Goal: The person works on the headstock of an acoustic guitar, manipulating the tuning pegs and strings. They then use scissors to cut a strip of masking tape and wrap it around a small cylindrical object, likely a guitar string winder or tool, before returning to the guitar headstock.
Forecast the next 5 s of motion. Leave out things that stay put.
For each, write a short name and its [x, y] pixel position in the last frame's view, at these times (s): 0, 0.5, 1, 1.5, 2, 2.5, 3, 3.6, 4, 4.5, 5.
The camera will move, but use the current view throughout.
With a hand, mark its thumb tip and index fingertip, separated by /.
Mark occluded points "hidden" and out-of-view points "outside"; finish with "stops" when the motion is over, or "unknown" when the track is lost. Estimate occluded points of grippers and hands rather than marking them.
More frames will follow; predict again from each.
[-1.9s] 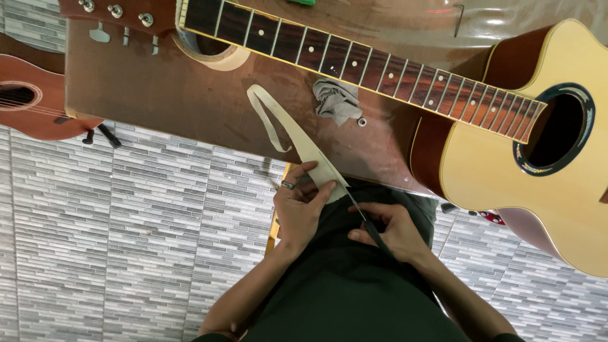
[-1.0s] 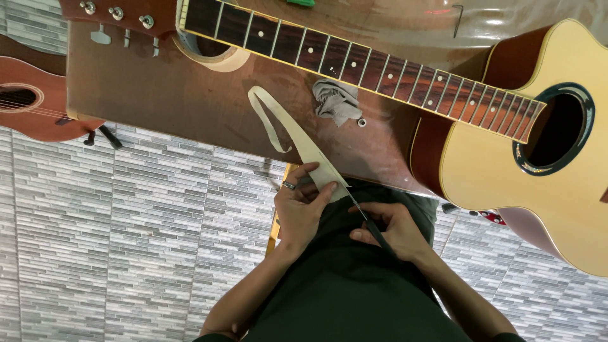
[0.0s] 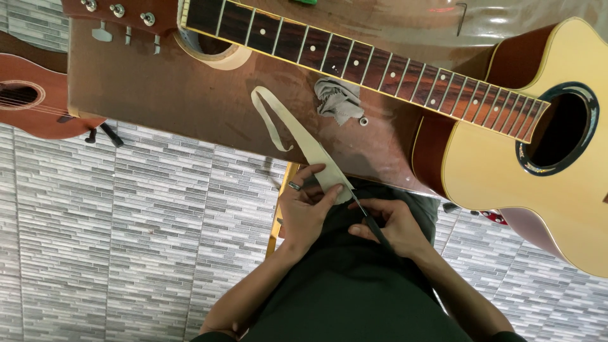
wide strip of masking tape: [308, 144] [312, 146] [317, 147] [312, 145] [304, 147] [317, 147] [320, 149] [320, 148] [321, 149] [324, 153] [330, 155]
left hand: [344, 189]/[324, 168] [344, 190]/[326, 169] [346, 192]/[330, 171] [341, 193]/[334, 174] [338, 194]/[336, 190] [332, 176]/[322, 173] [338, 181]/[324, 166] [339, 183]/[324, 166] [337, 186]/[316, 159] [337, 185]/[314, 153] [347, 191]/[324, 157]

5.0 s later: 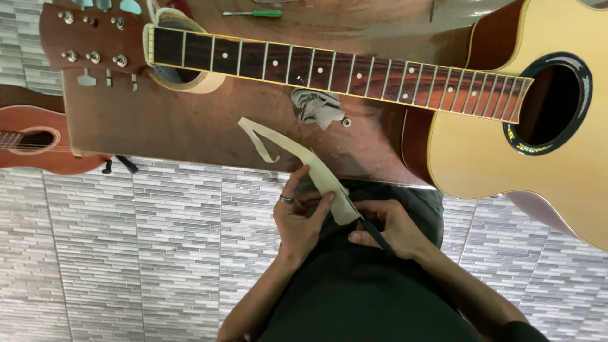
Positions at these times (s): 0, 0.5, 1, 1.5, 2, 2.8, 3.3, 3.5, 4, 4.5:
left hand: [333, 196]/[306, 165] [333, 195]/[306, 168] [317, 195]/[304, 171] [319, 186]/[302, 176] [327, 189]/[306, 163] [328, 189]/[307, 165] [326, 189]/[303, 167] [325, 190]/[298, 169] [324, 189]/[315, 176] [316, 185]/[296, 177]
right hand: [344, 237]/[339, 208] [348, 237]/[341, 210] [341, 237]/[338, 208] [345, 237]/[342, 207] [350, 237]/[344, 207] [354, 232]/[350, 207] stops

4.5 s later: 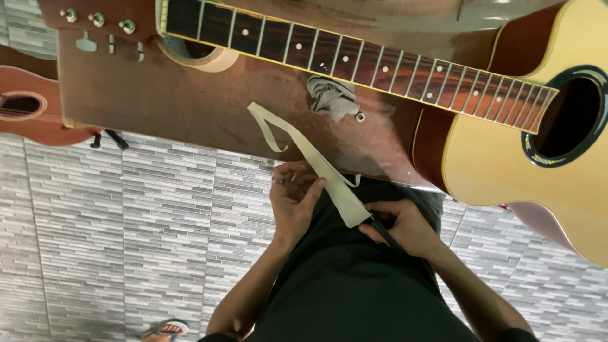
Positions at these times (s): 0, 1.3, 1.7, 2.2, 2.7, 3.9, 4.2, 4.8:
black-handled scissors: [370, 216] [356, 205] [358, 205] [355, 203] [352, 203] [343, 196] [340, 195] [345, 194]
wide strip of masking tape: [315, 160] [307, 161] [308, 161] [310, 162] [311, 163] [295, 156] stops
left hand: [326, 180]/[305, 170] [326, 187]/[315, 180] [326, 187]/[316, 181] [316, 186]/[316, 179] [295, 199]/[305, 185] [310, 176]/[299, 169] [310, 176]/[301, 170] [311, 180]/[307, 172]
right hand: [359, 230]/[359, 207] [346, 225]/[337, 205] [351, 225]/[341, 205] [353, 222]/[344, 203] [346, 224]/[340, 205] [327, 217]/[322, 192] [328, 213]/[323, 191] [342, 215]/[336, 193]

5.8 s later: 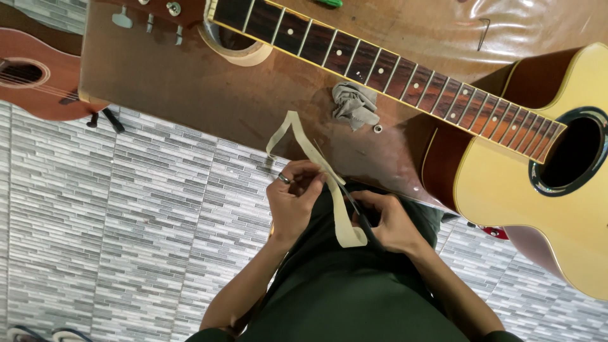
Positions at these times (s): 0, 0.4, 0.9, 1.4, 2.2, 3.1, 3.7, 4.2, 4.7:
black-handled scissors: [353, 204] [355, 206] [357, 207] [360, 206] [351, 200] [344, 192] [339, 194] [366, 190] [363, 219]
wide strip of masking tape: [322, 166] [327, 169] [332, 172] [332, 173] [324, 166] [318, 153] [302, 134] [256, 136] [291, 156]
left hand: [326, 177]/[318, 170] [333, 182]/[326, 177] [335, 184]/[329, 178] [337, 185]/[330, 178] [316, 182]/[325, 177] [320, 178]/[301, 165] [310, 142]/[314, 141] [246, 120]/[250, 116] [283, 167]/[301, 163]
right hand: [343, 228]/[342, 198] [345, 223]/[342, 191] [351, 221]/[344, 194] [350, 222]/[342, 193] [343, 221]/[340, 204] [339, 223]/[327, 210] [333, 225]/[326, 207] [358, 226]/[368, 188] [371, 254]/[353, 213]

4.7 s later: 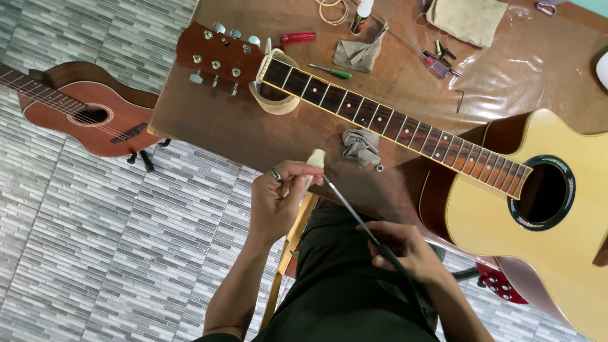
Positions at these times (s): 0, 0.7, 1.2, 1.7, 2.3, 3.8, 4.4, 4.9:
black-handled scissors: [366, 228] [406, 240] [403, 230] [405, 229] [400, 228] [412, 181] stops
wide strip of masking tape: [313, 167] [349, 201] [351, 194] [346, 191] [348, 193] [329, 174] [325, 175] [343, 152]
thin strip of masking tape: hidden hidden hidden hidden hidden [350, 178] [359, 185] [458, 215]
left hand: [305, 175]/[320, 172] [356, 233]/[365, 207] [356, 227]/[365, 201] [351, 223]/[361, 195] [353, 228]/[363, 201] [336, 175]/[328, 140] [334, 162]/[321, 129] [327, 124]/[321, 116]
right hand: [373, 261]/[358, 230] [428, 274]/[393, 239] [414, 270]/[395, 238] [422, 265]/[399, 228] [415, 264]/[391, 228] [349, 194]/[350, 196] [370, 198]/[370, 201] [481, 231]/[486, 229]

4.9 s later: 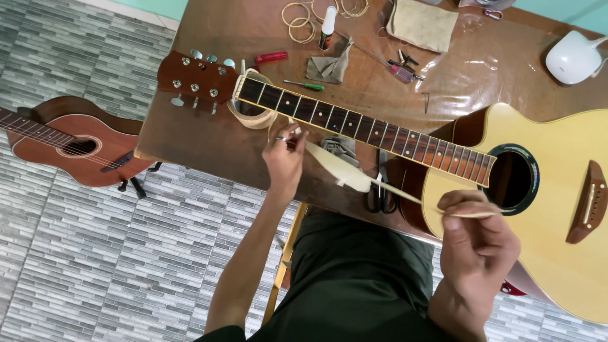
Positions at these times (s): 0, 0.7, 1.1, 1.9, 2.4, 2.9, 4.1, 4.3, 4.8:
wide strip of masking tape: [323, 159] [312, 153] [309, 156] [303, 155] [312, 167] [314, 167] [305, 167] [295, 167] [286, 143]
thin strip of masking tape: [426, 204] [449, 216] [339, 183] [476, 212] [426, 164] [390, 128] stops
left hand: [305, 134]/[298, 127] [303, 130]/[293, 142] [302, 132]/[295, 128] [290, 140]/[282, 133] [304, 148]/[296, 134] [305, 146]/[298, 132] [302, 159]/[302, 156] [280, 156]/[279, 143] [299, 179]/[280, 152]
right hand: [445, 216]/[449, 213] [463, 219]/[460, 214] [333, 198]/[333, 195] [470, 224]/[467, 202] [407, 132]/[414, 119] [368, 178]/[371, 156] [290, 184]/[299, 143] [291, 176]/[294, 183] [274, 156]/[281, 142]

